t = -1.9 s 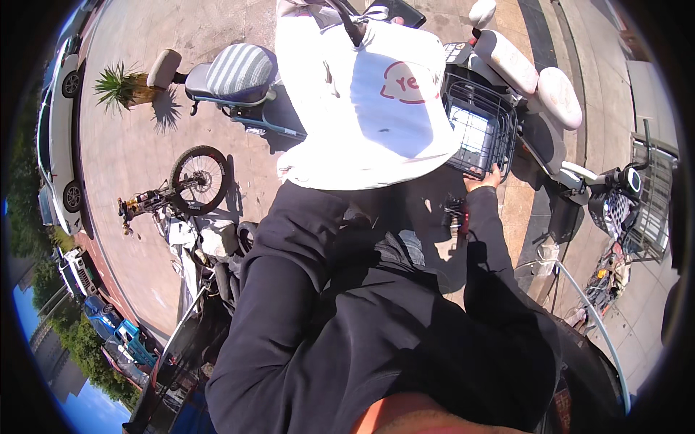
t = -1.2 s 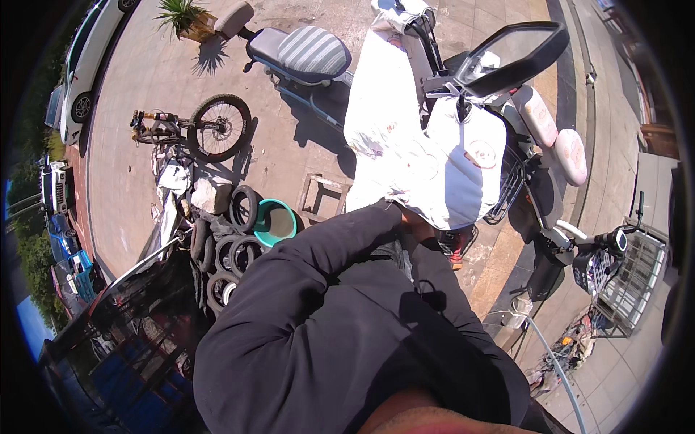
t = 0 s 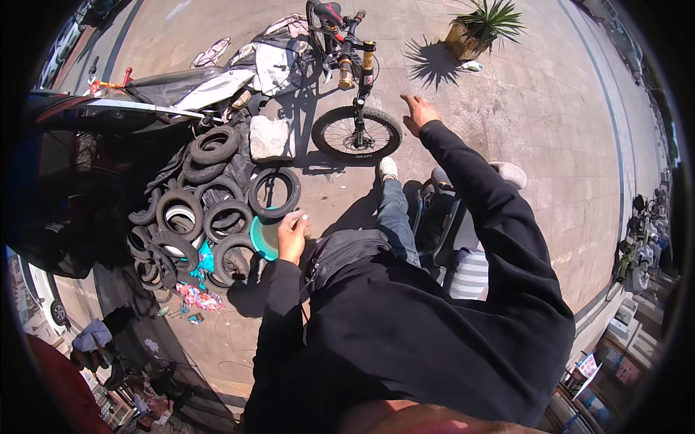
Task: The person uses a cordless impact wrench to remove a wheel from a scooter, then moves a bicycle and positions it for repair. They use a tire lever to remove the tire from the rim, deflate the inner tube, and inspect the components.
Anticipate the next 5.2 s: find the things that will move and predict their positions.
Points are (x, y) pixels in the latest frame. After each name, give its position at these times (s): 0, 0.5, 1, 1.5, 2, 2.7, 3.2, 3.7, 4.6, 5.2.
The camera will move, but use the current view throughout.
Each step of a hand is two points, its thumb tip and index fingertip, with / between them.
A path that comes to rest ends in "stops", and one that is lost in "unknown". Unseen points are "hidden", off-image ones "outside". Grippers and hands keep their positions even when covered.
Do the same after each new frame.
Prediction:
black mountain bicycle: (342, 71) (341, 72) (344, 69) (359, 69) (336, 69) (225, 354) (245, 400) (230, 401) (219, 406) (218, 410)
left hand: (306, 216)/(304, 213) (347, 88)/(345, 96) (369, 82)/(369, 92) (418, 84)/(416, 95) (373, 174)/(359, 187) outside outside outside outside outside
right hand: (408, 117)/(405, 96) (355, 67)/(351, 61) (367, 47)/(356, 47) (351, 27)/(346, 32) (325, 4)/(315, 9) (187, 309)/(181, 313) (207, 387)/(204, 386) (209, 421)/(206, 418) (196, 414)/(194, 411) (200, 415)/(198, 412)

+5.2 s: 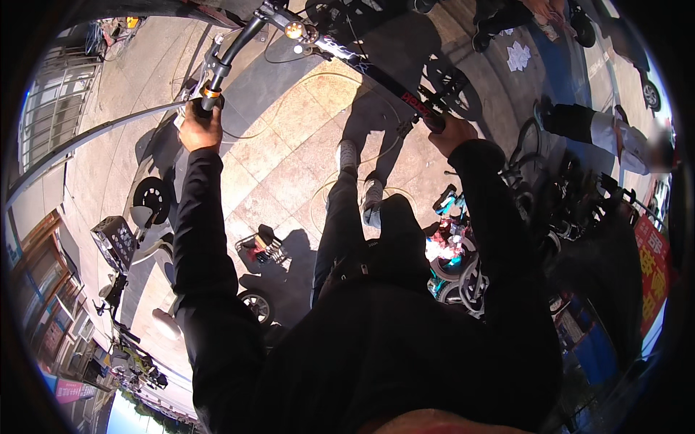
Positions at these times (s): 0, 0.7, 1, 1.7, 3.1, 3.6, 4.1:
black mountain bicycle: (375, 76) (392, 106) (431, 87) (447, 93) (565, 95) (579, 91) (589, 90)
left hand: (218, 105)/(203, 103) (278, 145)/(272, 160) (312, 92)/(306, 109) (311, 113)/(306, 123) (533, 185)/(529, 196) (565, 180)/(564, 190) (592, 162)/(592, 169)
right hand: (433, 134)/(439, 122) (411, 140)/(419, 127) (457, 139)/(473, 132) (490, 126)/(488, 124) (597, 78)/(593, 79) (606, 78)/(602, 80) (613, 82)/(610, 86)

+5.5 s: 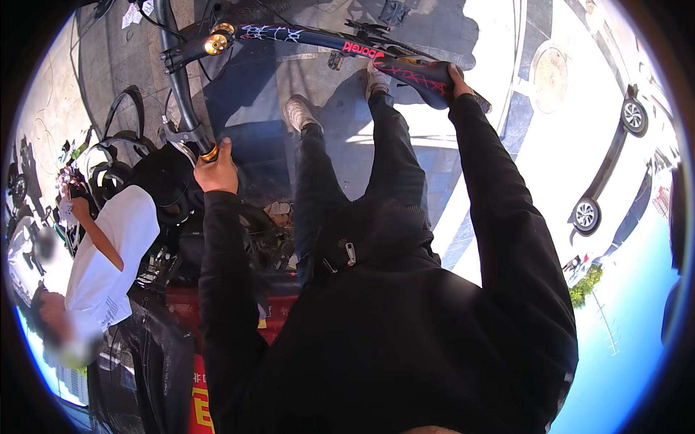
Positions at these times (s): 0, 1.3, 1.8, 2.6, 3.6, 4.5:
black mountain bicycle: (331, 43) (329, 93) (328, 118) (337, 122) (293, 88) (308, 103)
left hand: (226, 139)/(224, 150) (305, 191)/(304, 192) (314, 183)/(320, 182) (362, 163)/(355, 160) (358, 117)/(342, 122) (370, 130)/(347, 125)
right hand: (449, 66)/(446, 73) (437, 129)/(436, 120) (417, 141)/(416, 126) (396, 168)/(396, 153) (447, 42)/(451, 41) (444, 96)/(444, 99)

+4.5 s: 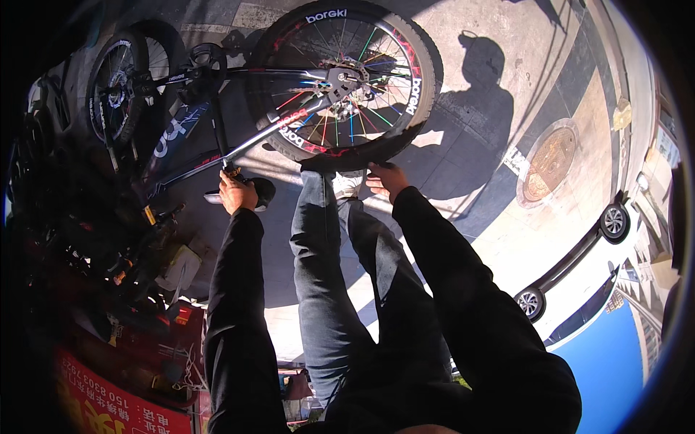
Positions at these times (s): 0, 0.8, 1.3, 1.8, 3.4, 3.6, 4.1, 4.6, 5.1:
black mountain bicycle: (223, 114) (258, 90) (235, 92) stops
left hand: (249, 182)/(222, 170) (290, 162)/(262, 160) unknown

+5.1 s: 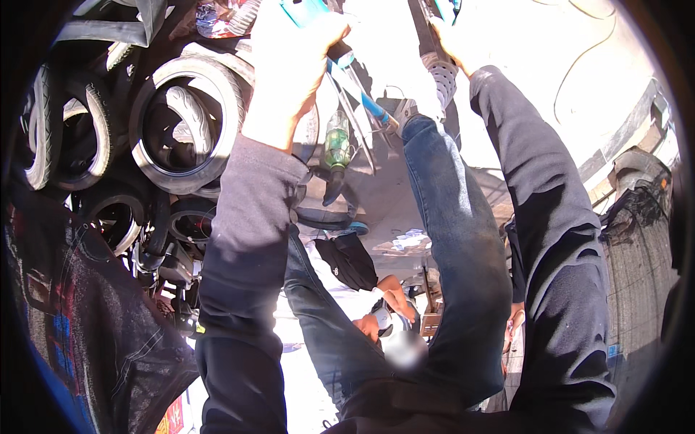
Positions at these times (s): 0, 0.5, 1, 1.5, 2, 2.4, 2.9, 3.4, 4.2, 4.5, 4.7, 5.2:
blue tire inflator with gauge and hose: (320, 38) (220, 345) (218, 404) (250, 373) (238, 367) (239, 381) (273, 371) (313, 341) (339, 319) (347, 307) (351, 297) (352, 277)
small black box of tools: (437, 20) (445, 105) (264, 336) (216, 372) (206, 361) (206, 356) (218, 350) (259, 352) (306, 322) (318, 290) (323, 274) (325, 274)
left hand: (340, 26)/(323, 4) (249, 347)/(247, 309) (226, 399)/(217, 383) (251, 373)/(245, 360) (240, 376)/(237, 368) (240, 389)/(238, 383) (271, 376)/(270, 370) (308, 345)/(309, 342) (335, 324)/(339, 320) (343, 311)/(346, 308) (347, 299)/(350, 297) (346, 280)/(351, 279)
right hand: (434, 9)/(449, 5) (417, 208)/(429, 176) (264, 423)/(213, 432) (227, 404)/(204, 397) (222, 376)/(207, 369) (219, 372)/(210, 368) (228, 365)/(221, 361) (266, 361)/(261, 359) (306, 332)/(301, 331) (316, 300)/(312, 299) (320, 282)/(317, 283) (321, 280)/(321, 283)

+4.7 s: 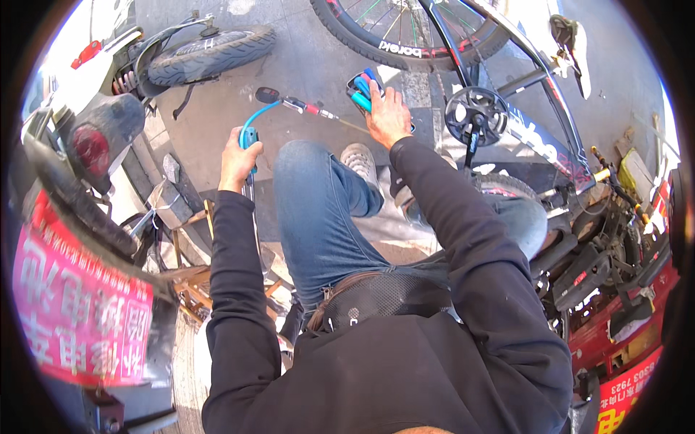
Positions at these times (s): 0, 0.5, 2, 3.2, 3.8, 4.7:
blue tire inflator with gauge and hose: (249, 139) (277, 112) (289, 111) stops
small black box of tools: (364, 92) (351, 78) hidden (366, 99) stops
teal-handled tire lever: hidden hidden (468, 118) (355, 127) (336, 129) (336, 130)
left hand: (259, 145)/(248, 131) (290, 118)/(276, 112) (363, 40)/(372, 45) (369, 41)/(374, 35) (365, 38)/(373, 36) (375, 42)/(383, 42)
right hand: (373, 109)/(374, 79) (362, 86)/(351, 63) (450, 99)/(448, 90) (356, 128)/(353, 111) (339, 129)/(337, 114) (340, 129)/(342, 121)

